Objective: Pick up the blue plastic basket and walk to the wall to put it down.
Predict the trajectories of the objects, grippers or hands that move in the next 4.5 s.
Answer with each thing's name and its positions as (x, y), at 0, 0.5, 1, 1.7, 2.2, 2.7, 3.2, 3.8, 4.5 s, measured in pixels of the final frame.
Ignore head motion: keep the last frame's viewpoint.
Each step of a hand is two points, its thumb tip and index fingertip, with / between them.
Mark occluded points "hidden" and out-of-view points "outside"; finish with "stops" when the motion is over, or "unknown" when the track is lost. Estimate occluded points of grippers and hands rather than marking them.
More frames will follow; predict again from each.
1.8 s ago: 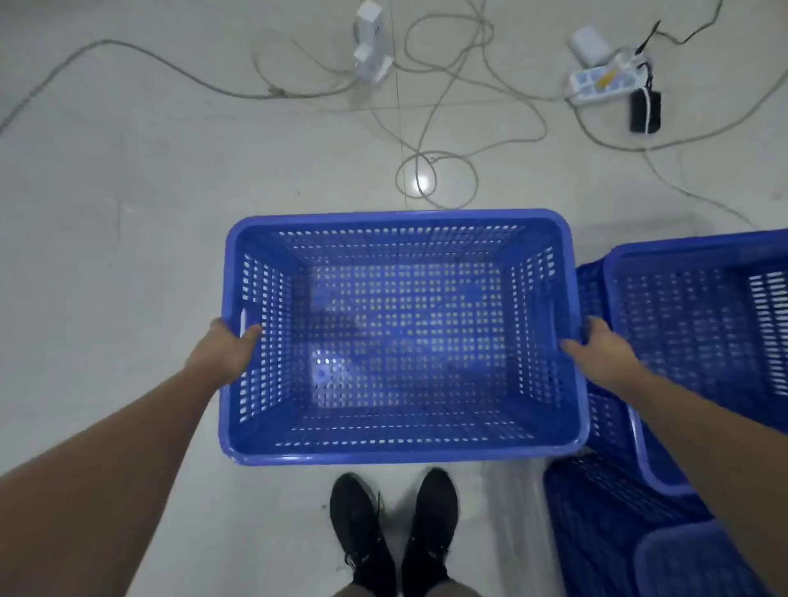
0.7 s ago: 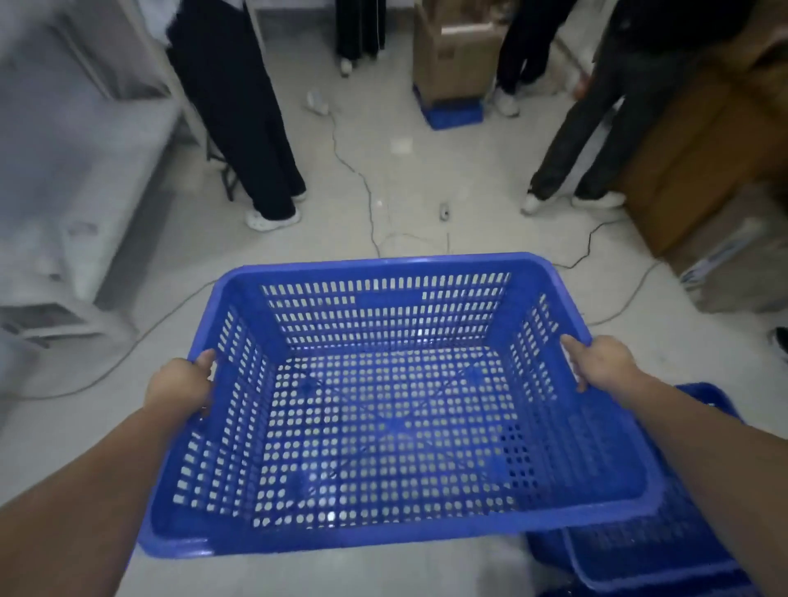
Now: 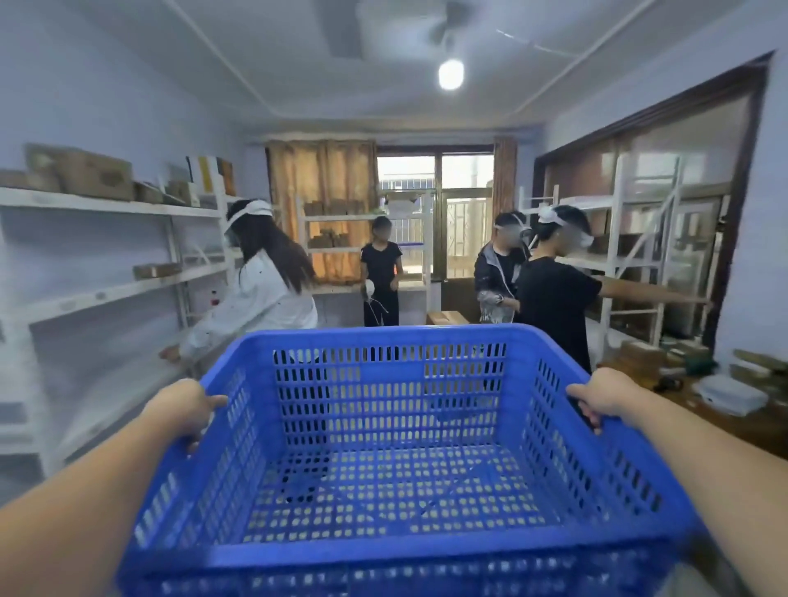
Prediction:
blue plastic basket: (400, 468) (316, 496) (116, 512) outside outside outside outside outside outside
left hand: (200, 420)/(220, 387) (84, 453)/(83, 441) outside outside unknown
right hand: (576, 396)/(594, 412) (492, 394)/(507, 411) (322, 383)/(330, 396) (67, 413)/(78, 420) outside outside outside outside outside

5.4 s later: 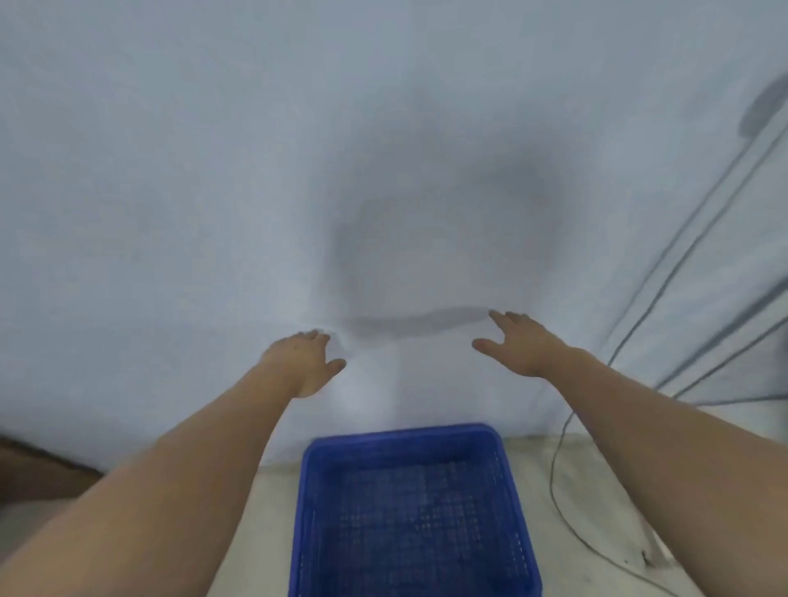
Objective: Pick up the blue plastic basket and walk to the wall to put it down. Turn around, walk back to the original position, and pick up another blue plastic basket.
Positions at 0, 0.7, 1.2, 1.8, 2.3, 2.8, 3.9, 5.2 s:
left hand: (344, 357)/(326, 328) outside unknown
right hand: (474, 338)/(494, 307) outside unknown

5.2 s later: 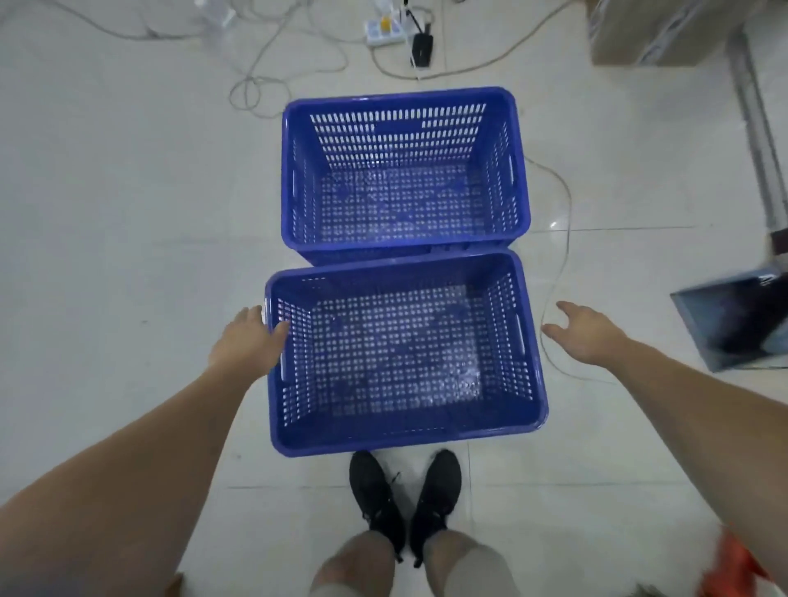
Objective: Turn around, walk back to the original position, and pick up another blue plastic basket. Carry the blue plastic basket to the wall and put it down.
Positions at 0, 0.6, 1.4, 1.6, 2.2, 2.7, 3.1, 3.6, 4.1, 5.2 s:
blue plastic basket: (404, 352) (406, 353) (398, 248) outside hidden hidden hidden hidden hidden outside
left hand: (283, 320)/(259, 311) (279, 340)/(279, 355) outside unknown
right hand: (544, 323)/(562, 303) (514, 321)/(517, 333) outside unknown

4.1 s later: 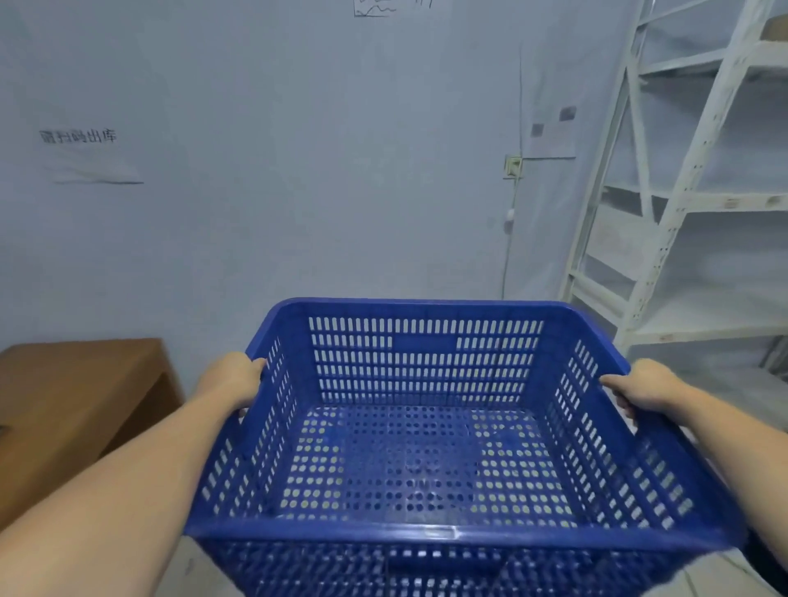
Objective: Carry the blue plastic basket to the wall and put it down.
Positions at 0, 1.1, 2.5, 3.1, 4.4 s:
blue plastic basket: (433, 446) (423, 338) (411, 390) (411, 389) (416, 327)
left hand: (246, 372)/(253, 362) (336, 325)/(329, 336) (343, 373)/(339, 381) (343, 374)/(338, 384) (378, 265)/(364, 255)
right hand: (606, 382)/(625, 410) (491, 322)/(498, 331) (469, 367)/(475, 376) (468, 368)/(474, 376) (435, 262)/(442, 255)

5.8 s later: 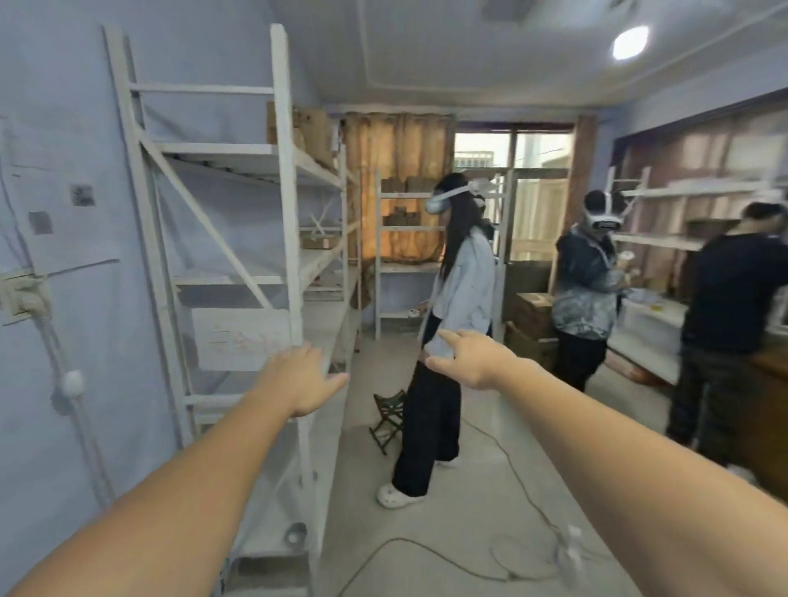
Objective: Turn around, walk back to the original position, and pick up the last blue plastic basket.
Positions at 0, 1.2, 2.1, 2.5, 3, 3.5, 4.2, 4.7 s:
left hand: (349, 372)/(319, 345) outside outside outside outside outside outside outside

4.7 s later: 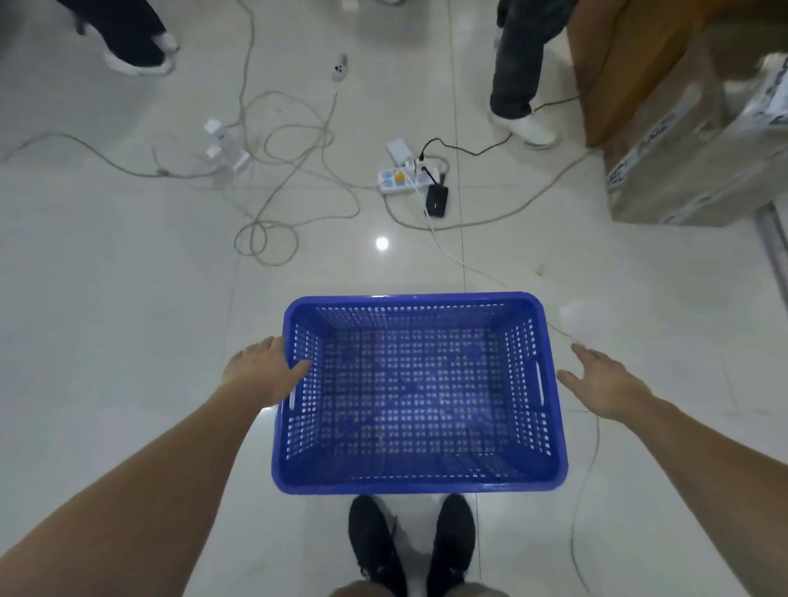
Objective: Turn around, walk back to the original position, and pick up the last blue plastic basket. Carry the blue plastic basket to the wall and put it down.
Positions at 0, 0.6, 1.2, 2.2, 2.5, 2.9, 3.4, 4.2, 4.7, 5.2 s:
blue plastic basket: (416, 391) (416, 393) (429, 380) hidden hidden hidden hidden hidden hidden hidden
left hand: (309, 357)/(282, 337) (293, 366)/(288, 384) (151, 286)/(150, 329) unknown
right hand: (560, 370)/(577, 344) (536, 376)/(541, 384) (731, 305)/(732, 350) unknown

